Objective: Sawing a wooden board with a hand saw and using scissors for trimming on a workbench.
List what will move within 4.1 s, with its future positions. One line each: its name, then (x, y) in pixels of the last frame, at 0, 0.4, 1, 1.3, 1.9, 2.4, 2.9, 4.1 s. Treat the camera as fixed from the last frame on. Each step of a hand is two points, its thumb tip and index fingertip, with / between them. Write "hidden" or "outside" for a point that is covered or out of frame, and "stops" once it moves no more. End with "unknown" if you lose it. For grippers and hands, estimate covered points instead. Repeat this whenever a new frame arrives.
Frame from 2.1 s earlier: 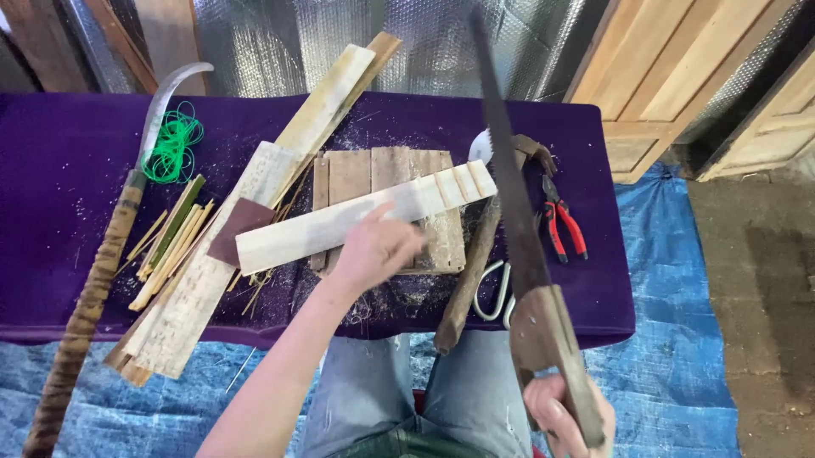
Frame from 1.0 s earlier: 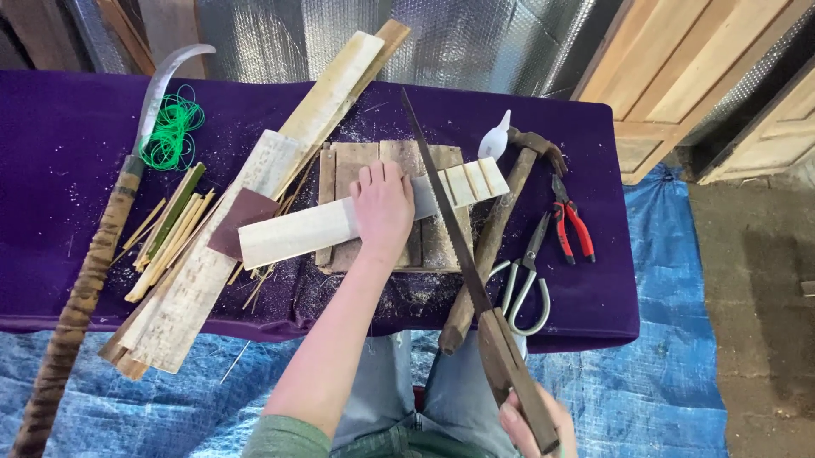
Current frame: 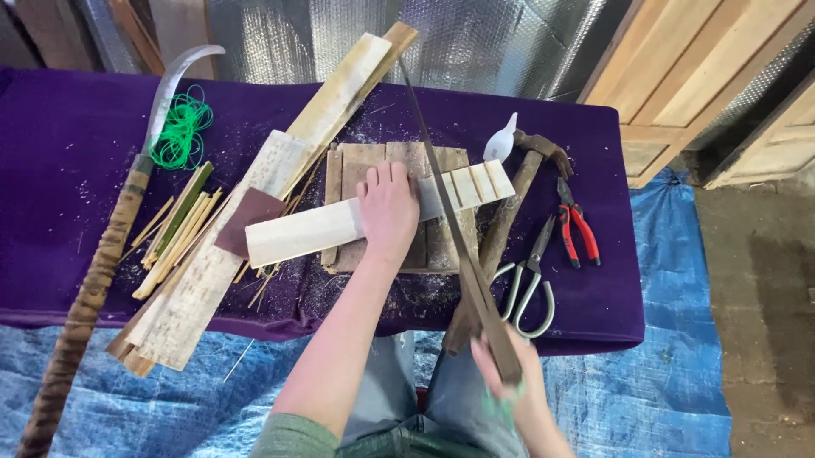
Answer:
hand saw with wooden handle: (456, 232) (454, 223) (452, 230) (471, 272) (487, 279) (478, 260) (478, 277) (456, 240)
right hand: (473, 346)/(482, 356) (469, 330)/(478, 340) (459, 329)/(468, 341) (492, 389)/(503, 401) (516, 406)/(525, 423) (509, 376)/(508, 380) (505, 400)/(515, 411) (466, 354)/(479, 366)

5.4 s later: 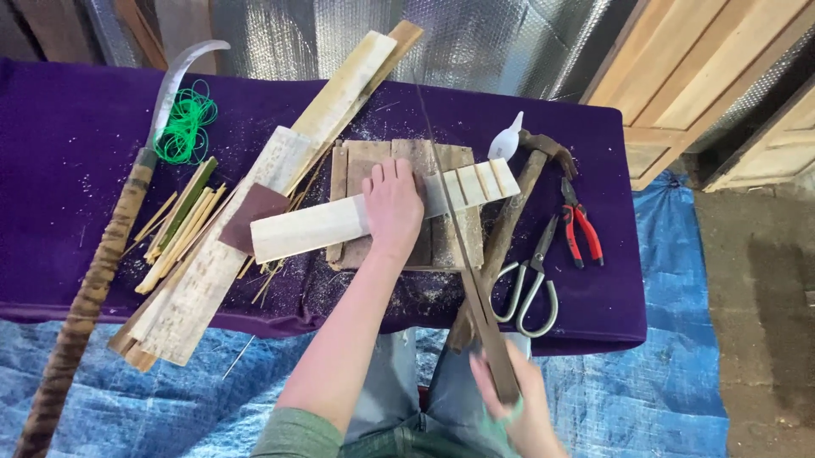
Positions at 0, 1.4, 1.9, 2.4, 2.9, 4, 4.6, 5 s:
hand saw with wooden handle: (461, 244) (462, 249) (459, 246) (459, 227) (453, 231) (471, 265) (480, 257) (480, 241)
right hand: (474, 361)/(479, 352) (487, 359)/(491, 373) (471, 363)/(481, 370) (476, 344)/(486, 350) (465, 336)/(469, 338) (486, 380)/(495, 384) (510, 377)/(514, 378) (509, 355)/(511, 356)

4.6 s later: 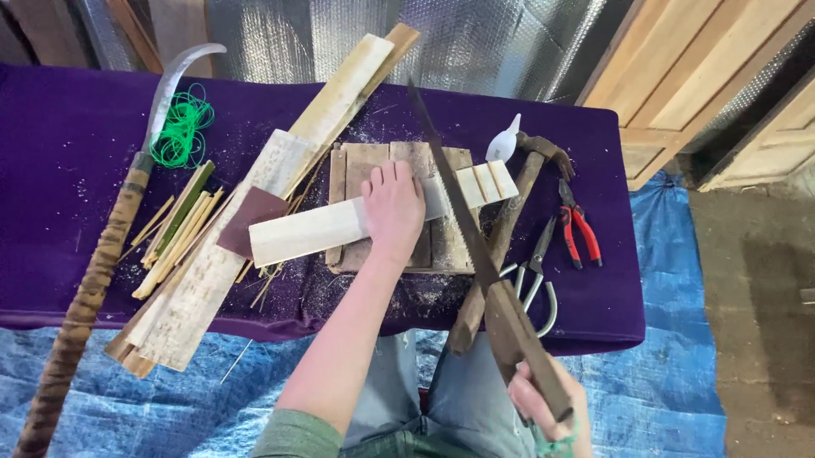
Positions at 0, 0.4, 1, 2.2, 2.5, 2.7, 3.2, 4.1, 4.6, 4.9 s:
hand saw with wooden handle: (481, 258) (482, 243) (482, 279) (461, 236) (473, 276) (458, 240) (461, 237) (474, 274) (476, 274) (456, 217)
right hand: (512, 378)/(517, 380) (511, 357)/(514, 357) (509, 398)/(517, 406) (475, 349)/(488, 361) (483, 386)/(491, 388) (468, 351)/(475, 356) (477, 348)/(490, 358) (490, 394)/(501, 403) (498, 390)/(506, 395) (469, 321)/(486, 337)

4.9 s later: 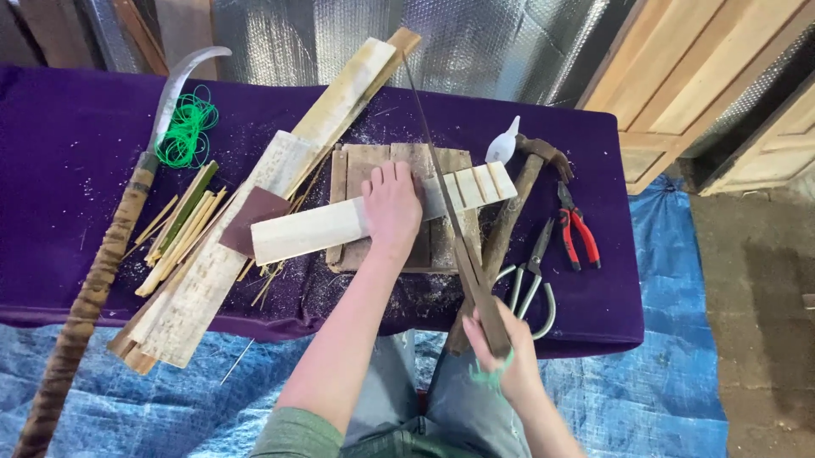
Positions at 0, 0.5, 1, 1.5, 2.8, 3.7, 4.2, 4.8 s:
hand saw with wooden handle: (452, 216) (588, 270) (636, 295) (618, 279) (478, 258) (467, 282) (473, 281) (464, 269)
pale wooden board with cross strips: (383, 214) (378, 221) (397, 238) (390, 217) stops
left hand: (398, 188)/(404, 175) (410, 212)/(391, 191) (414, 244)/(410, 232) (403, 220)/(410, 203) (414, 182)/(409, 190) (417, 186)/(407, 188) (418, 184)/(406, 186) (411, 187)/(405, 185)
right hand: (464, 319)/(481, 335) outside outside (622, 451)/outside (501, 374)/(507, 385) (476, 413)/(482, 389) (485, 415)/(495, 412) (493, 360)/(490, 389)

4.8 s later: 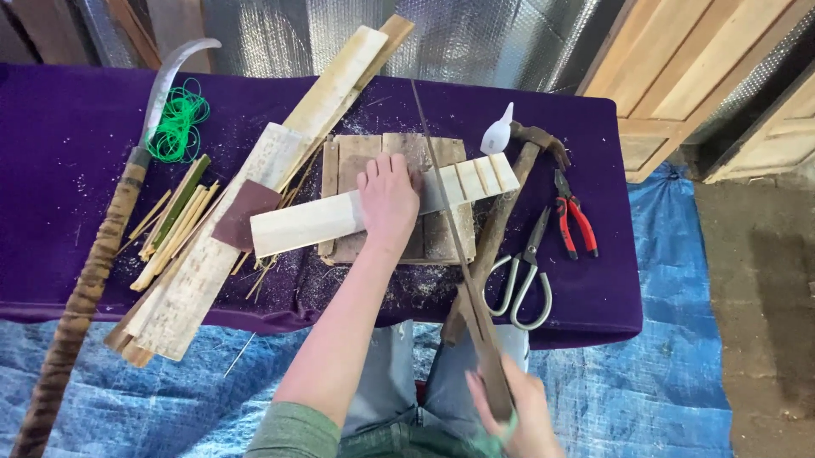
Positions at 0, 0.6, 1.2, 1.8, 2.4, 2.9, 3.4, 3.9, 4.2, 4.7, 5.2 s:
hand saw with wooden handle: (461, 254) (460, 235) (467, 227) (458, 238) (462, 227) (464, 227) (568, 221) (570, 234) (559, 228) (510, 234) (450, 243)
left hand: (407, 173)/(401, 171) (415, 169)/(404, 168) (415, 170)/(403, 166) (411, 168)/(402, 165) (414, 167)/(403, 169) (411, 165)/(402, 166) (414, 169)/(408, 164) (433, 174)/(410, 182) (457, 202)/(405, 186) (453, 210)/(412, 180) (402, 174)/(407, 169)
right hand: (491, 345)/(487, 374) (472, 353)/(479, 357) (492, 335)/(499, 351) (462, 363)/(478, 374) (474, 337)/(484, 360) (479, 344)/(487, 349) (583, 391)/(579, 410) (580, 388)/(584, 393) (581, 379)/(581, 388) (534, 369)/(535, 371) (449, 373)/(462, 376)

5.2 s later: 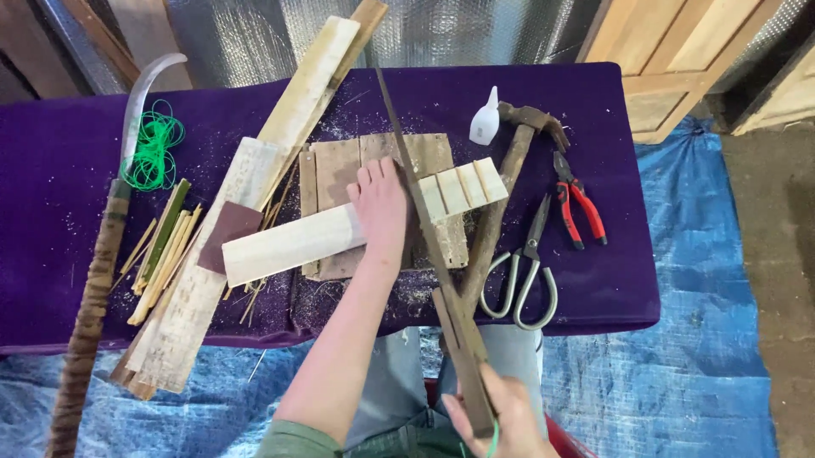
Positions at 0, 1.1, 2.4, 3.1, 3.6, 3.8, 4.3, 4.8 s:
hand saw with wooden handle: (436, 254) (442, 284) (433, 266) (440, 247) (450, 301) (452, 305) (450, 303) (447, 292)
right hand: (443, 397)/(457, 398) (453, 427)/(458, 404) (433, 408)/(449, 405) (460, 369)/(470, 379) outside/(468, 438) outside/(476, 440) (466, 455)/(474, 452) (456, 440)/(467, 416)

